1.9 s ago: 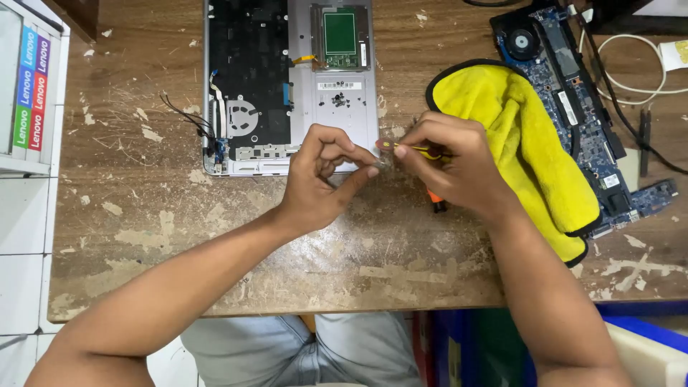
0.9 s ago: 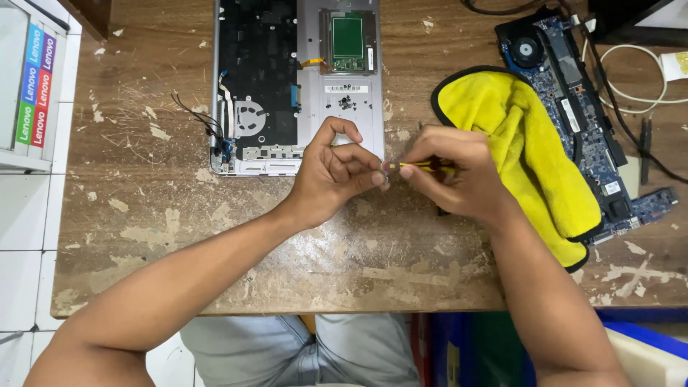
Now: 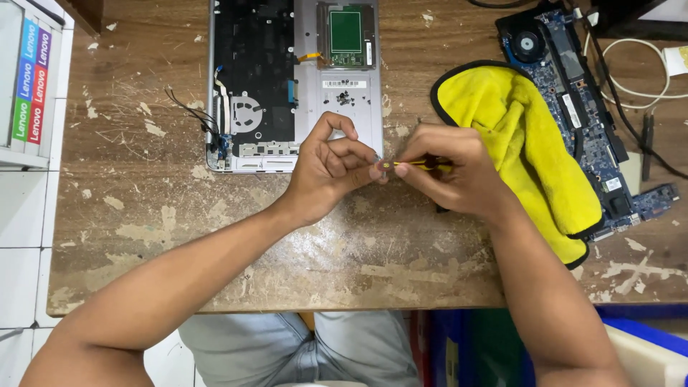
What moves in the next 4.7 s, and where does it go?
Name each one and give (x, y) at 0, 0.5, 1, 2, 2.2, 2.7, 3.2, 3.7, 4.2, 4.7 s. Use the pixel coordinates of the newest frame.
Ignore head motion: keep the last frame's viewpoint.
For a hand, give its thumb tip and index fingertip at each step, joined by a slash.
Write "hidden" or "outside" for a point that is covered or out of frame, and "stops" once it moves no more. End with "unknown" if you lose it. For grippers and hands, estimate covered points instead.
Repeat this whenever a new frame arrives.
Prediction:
small yellow-handled brush: (412, 163) (412, 144) (416, 147) (411, 156) (419, 150) (408, 161) (406, 157) (410, 142) (417, 146) (405, 159)
right hand: (389, 164)/(395, 169) (394, 144)/(397, 151) (397, 148)/(400, 153) (389, 156)/(392, 163) (398, 151)/(402, 156) (386, 161)/(391, 170) (386, 158)/(387, 166) (398, 142)/(398, 146) (398, 145)/(401, 151) (384, 160)/(386, 166)

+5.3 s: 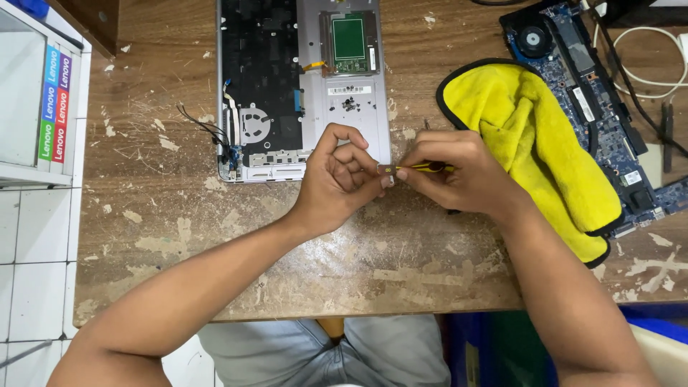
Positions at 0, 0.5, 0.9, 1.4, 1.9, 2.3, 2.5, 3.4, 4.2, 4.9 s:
small yellow-handled brush: (415, 167) (413, 163) (413, 165) (408, 165) (418, 153) (413, 167) (412, 154) (412, 166) (419, 156) (414, 158)
small silver metal bracket: (388, 176) (388, 176) (383, 173) (387, 177) (379, 164) (377, 164) (383, 168) stops
left hand: (386, 181)/(363, 147) (385, 181)/(363, 145) (382, 176)/(359, 139) (385, 180)/(365, 141) (377, 168)/(354, 135) (380, 173)/(356, 135) (383, 177)/(358, 136) (385, 184)/(361, 136) (384, 185)/(367, 128) (383, 176)/(363, 126)
right hand: (394, 166)/(402, 176) (394, 167)/(398, 172) (390, 165)/(397, 174) (388, 168)/(393, 173) (399, 153)/(402, 161) (393, 167)/(400, 178) (394, 153)/(398, 163) (393, 169)/(403, 178) (400, 155)/(402, 162) (394, 157)/(400, 165)

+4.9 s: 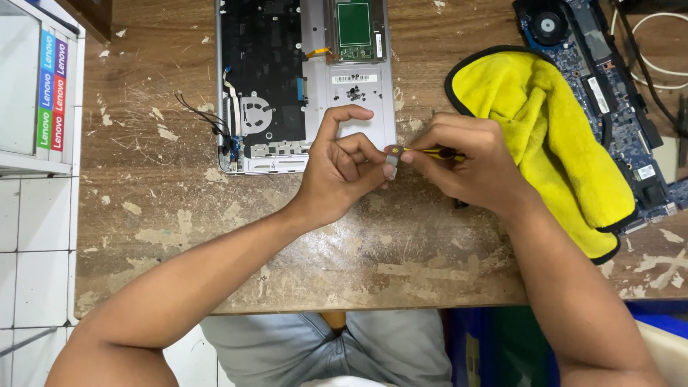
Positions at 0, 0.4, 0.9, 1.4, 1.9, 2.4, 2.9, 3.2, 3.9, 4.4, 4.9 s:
small yellow-handled brush: (421, 151) (422, 156) (421, 157) (425, 148) (422, 162) (429, 151) (428, 164) (434, 141) (426, 141) (433, 136) (431, 144)
small silver metal bracket: (391, 163) (389, 161) (389, 163) (389, 158) (384, 151) (389, 160) (383, 152) (392, 161) (385, 154) (387, 156) (379, 148)
left hand: (388, 169)/(368, 117) (387, 166)/(365, 114) (386, 165)/(364, 112) (387, 166)/(362, 115) (380, 155)/(355, 112) (387, 168)/(362, 118) (381, 159)/(355, 115) (389, 168)/(366, 118) (384, 161)/(360, 115) (386, 162)/(362, 117) (378, 154)/(352, 108)
right hand: (401, 150)/(406, 158) (399, 159)/(409, 165) (398, 158)/(407, 168) (402, 148)/(407, 155) (399, 164)/(413, 173) (407, 150)/(419, 162) (405, 168)/(414, 179) (411, 140)/(419, 153) (406, 138)/(413, 150) (413, 134)/(420, 145) (410, 144)/(418, 153)

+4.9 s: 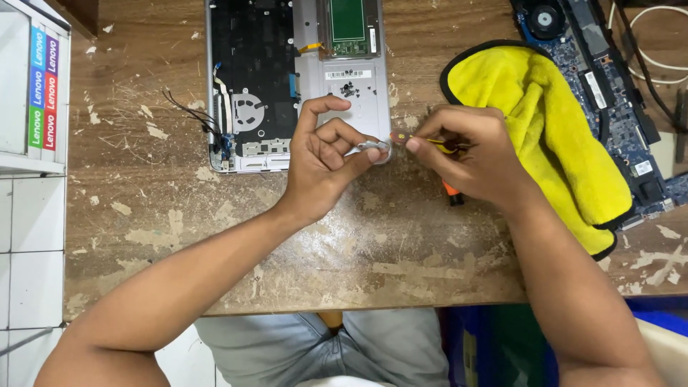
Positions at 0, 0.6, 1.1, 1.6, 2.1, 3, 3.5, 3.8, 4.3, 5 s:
small yellow-handled brush: (427, 141) (417, 154) (415, 151) (416, 159) (416, 161) (422, 151) (419, 147) (419, 158) (420, 154) (431, 136)
small silver metal bracket: (374, 145) (377, 155) (391, 175) (387, 169) (384, 167) (387, 169) (390, 173) (389, 169) (388, 163) (390, 163)
left hand: (373, 151)/(347, 104) (381, 164)/(354, 106) (389, 182)/(370, 102) (386, 177)/(364, 100) (383, 174)/(362, 99) (390, 180)/(369, 98) (390, 183)/(372, 99) (387, 175)/(369, 95) stops
right hand: (406, 141)/(413, 150) (396, 155)/(403, 167) (394, 152)/(402, 162) (393, 161)/(403, 172) (394, 164)/(406, 174) (399, 152)/(408, 161) (399, 148)/(408, 158) (395, 159)/(407, 167) (395, 153)/(404, 163) (409, 134)/(417, 146)

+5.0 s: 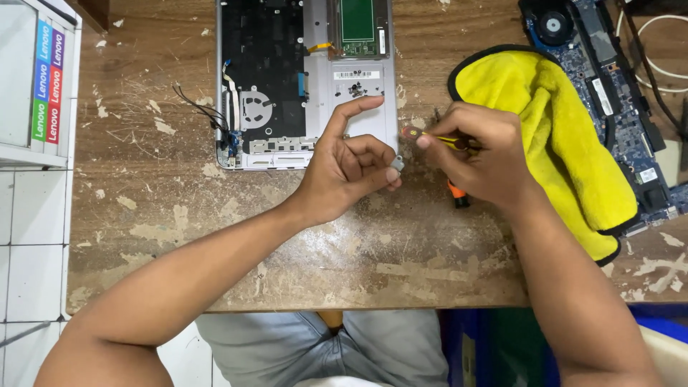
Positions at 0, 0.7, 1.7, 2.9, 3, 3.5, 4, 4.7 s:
small yellow-handled brush: (439, 139) (440, 141) (430, 166) (438, 140) (447, 141) (445, 150) (438, 172) (429, 158)
left hand: (393, 176)/(378, 101) (393, 174)/(379, 101) (393, 172)/(383, 104) (392, 176)/(383, 107) (390, 172)/(382, 106) (395, 185)/(391, 114) (392, 177)/(388, 115) (393, 179)/(386, 112)
right hand: (417, 137)/(425, 148) (420, 139)/(427, 149) (404, 169)/(417, 175) (419, 137)/(430, 149) (424, 143)/(437, 152) (423, 151)/(433, 160) (412, 177)/(427, 184) (407, 160)/(418, 171)

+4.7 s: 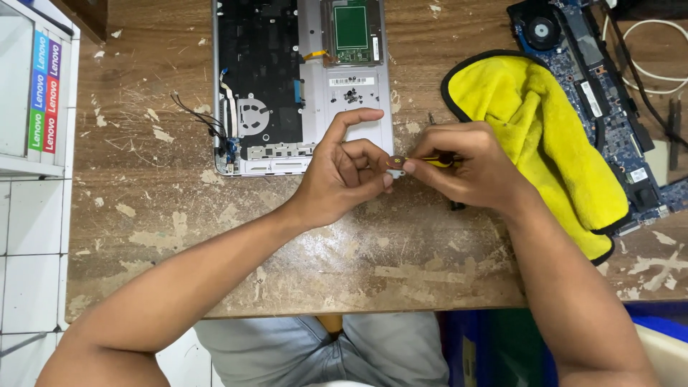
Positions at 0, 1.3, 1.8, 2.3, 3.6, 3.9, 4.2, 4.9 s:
small yellow-handled brush: (424, 160) (419, 163) (426, 144) (431, 150) (422, 128) (418, 130) (423, 128) (433, 125)
small silver metal bracket: (394, 172) (392, 173) (389, 168) (397, 158) (400, 137) (395, 140) (397, 139) (404, 134)
left hand: (389, 181)/(380, 115) (383, 177)/(376, 110) (388, 174)/(373, 109) (391, 169)/(371, 105) (593, 329)/(568, 304) (552, 255)/(535, 231) (616, 359)/(580, 314) (498, 251)/(484, 239)
right hand: (402, 162)/(413, 173) (395, 169)/(405, 178) (409, 145)/(415, 155) (399, 160)/(402, 147) (406, 127)/(409, 123) (401, 132)/(405, 127) (405, 129)/(409, 127) (408, 122)/(416, 121)

